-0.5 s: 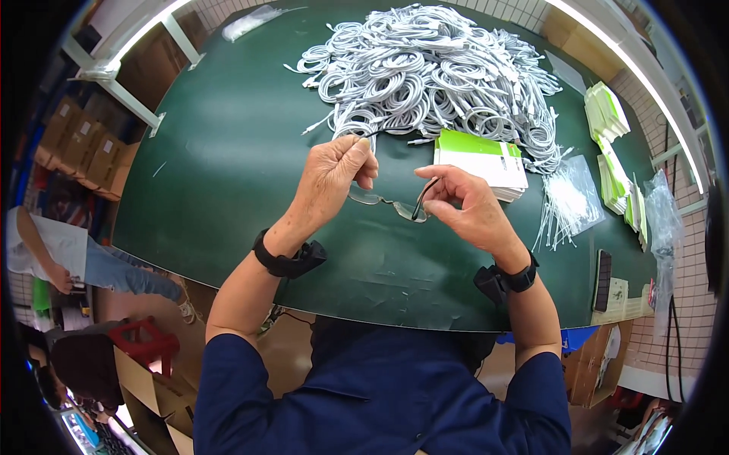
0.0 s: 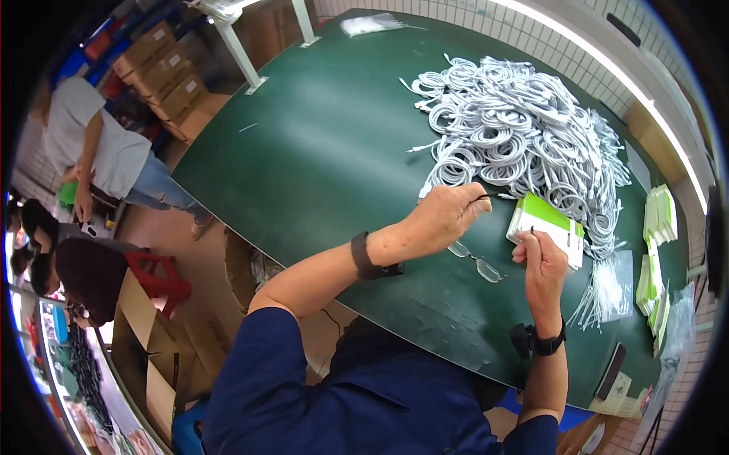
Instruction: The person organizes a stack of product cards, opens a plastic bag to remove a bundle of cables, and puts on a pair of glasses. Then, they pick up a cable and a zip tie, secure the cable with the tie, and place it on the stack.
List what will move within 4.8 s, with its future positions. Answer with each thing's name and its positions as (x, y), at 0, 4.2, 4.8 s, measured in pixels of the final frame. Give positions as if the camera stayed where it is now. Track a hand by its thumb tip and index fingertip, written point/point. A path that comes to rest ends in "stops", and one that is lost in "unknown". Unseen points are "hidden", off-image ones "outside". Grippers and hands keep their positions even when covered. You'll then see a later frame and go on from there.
left hand: (481, 200)/(480, 210) (566, 332)/(582, 318) (511, 228)/(507, 191)

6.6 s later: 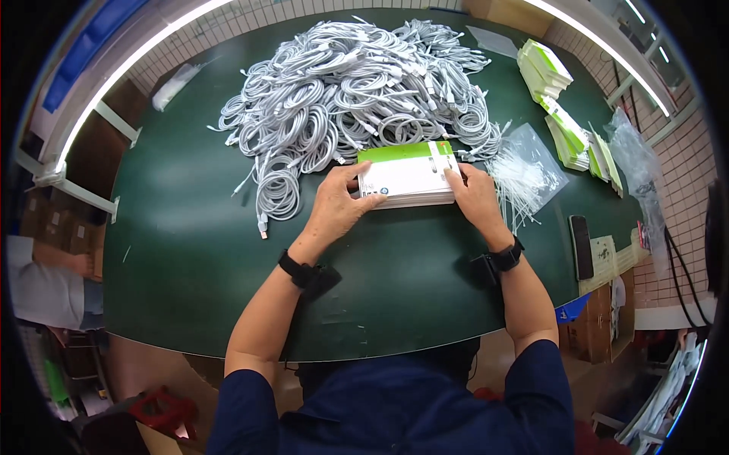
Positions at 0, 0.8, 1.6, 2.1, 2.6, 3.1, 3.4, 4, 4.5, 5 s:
stack of green and white product cards: (408, 174) (381, 188) (376, 177) (373, 182) (374, 189) stops
left hand: (381, 199)/(366, 167) (349, 223)/(342, 182) (347, 208)/(346, 169) (347, 210)/(344, 176) (330, 167)/(317, 139) (314, 80)/(309, 67) (346, 109)/(345, 99) (339, 108)/(338, 106) (338, 116)/(333, 114) (344, 125)/(342, 121)
right hand: (447, 171)/(451, 171) (418, 194)/(423, 177) (407, 204)/(413, 161) (406, 203)/(409, 167) (425, 188)/(424, 146) (317, 274)/(309, 240) (305, 275)/(306, 251) (308, 271)/(314, 266) (315, 281)/(321, 278) (315, 277)/(317, 267)

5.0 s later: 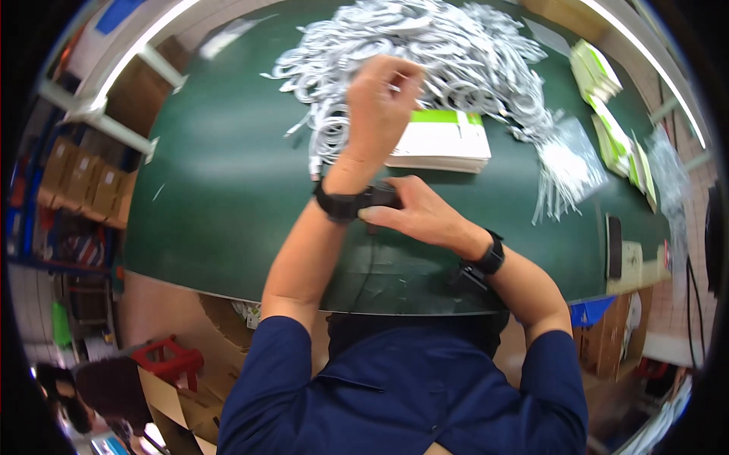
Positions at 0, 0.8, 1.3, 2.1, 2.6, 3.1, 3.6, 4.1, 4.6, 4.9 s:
left hand: (415, 79)/(414, 74) (500, 212)/(497, 195) (500, 214)/(493, 210) (513, 218)/(496, 210) (501, 211)/(484, 204) (491, 222)/(482, 208) (503, 244)/(500, 220) (506, 240)/(499, 235) (504, 243)/(501, 229) (488, 237)/(488, 215)
right hand: (368, 220)/(368, 214) (472, 71)/(467, 62) (451, 115)/(442, 106) (551, 67)/(549, 62) (437, 92)/(436, 84) (460, 89)/(455, 85) (450, 89)/(445, 83) (466, 97)/(462, 90) (456, 121)/(452, 113) (452, 126)/(447, 120)

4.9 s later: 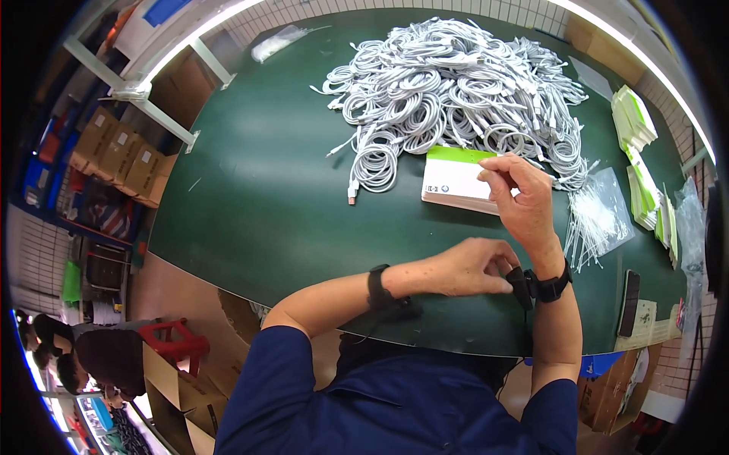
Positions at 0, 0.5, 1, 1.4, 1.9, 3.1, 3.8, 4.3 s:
coiled white USB cable: hidden (368, 142) (364, 136) (470, 127) (499, 148) (500, 202) stops
clear plastic bag: (601, 212) (601, 212) (601, 212) (601, 212) (601, 212) (605, 196) (599, 204) (597, 228)
bunch of white zip ties: (588, 222) (588, 222) (588, 222) (588, 222) (588, 222) (588, 222) (583, 228) (572, 235)
left hand: (508, 283)/(511, 262) (365, 157)/(349, 142) (366, 144)/(358, 127) (458, 135)/(453, 115) (473, 140)/(483, 136) (484, 189)/(495, 183) stops
right hand: (490, 171)/(486, 165) (475, 181)/(471, 176) (468, 189)/(461, 184) (474, 183)/(446, 180) (517, 164)/(486, 160) (556, 180)/(571, 151) (576, 211)/(590, 198) (577, 218)/(592, 214)

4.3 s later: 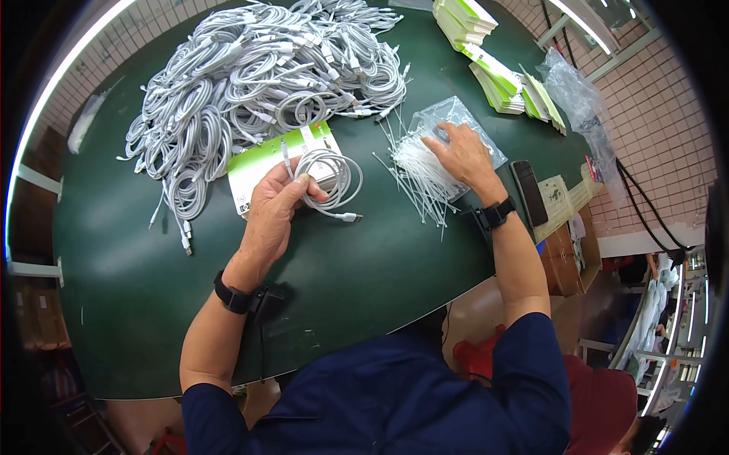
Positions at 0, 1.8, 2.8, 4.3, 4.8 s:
coiled white USB cable: (328, 180) (325, 182) (310, 174) (327, 151) (314, 151)
clear plastic bag: (458, 139) (487, 115) (513, 91) (512, 53) (512, 53)
bunch of white zip ties: (425, 168) (414, 184) (414, 184) (406, 186) (406, 184)
left hand: (304, 176)/(315, 160) (308, 174)/(317, 159) (284, 168)/(289, 160) (291, 144)/(305, 130) (282, 144)/(295, 133)
right hand: (428, 141)/(445, 128) (518, 103)/(524, 98) (549, 104)/(546, 104) (393, 148)/(387, 128) (417, 162)/(416, 144)

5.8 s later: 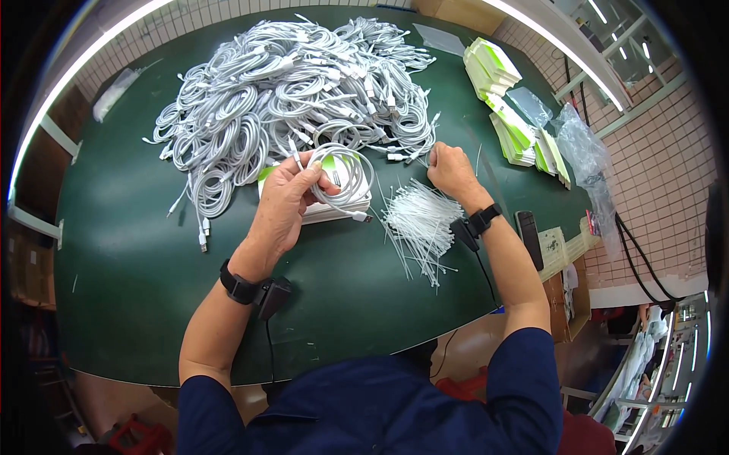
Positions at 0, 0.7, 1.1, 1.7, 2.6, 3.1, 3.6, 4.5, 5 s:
bunch of white zip ties: (421, 221) (421, 221) (421, 221) (421, 221) (421, 221) (421, 221) (421, 221) (422, 195) (418, 186)
right hand: (437, 164)/(437, 162) (446, 185)/(432, 172) (442, 186)/(423, 159) (438, 186)/(413, 158) (480, 163)/(481, 154) (444, 183)/(440, 180) (416, 233)/(420, 188) (412, 220)/(398, 192) (411, 206)/(396, 182)

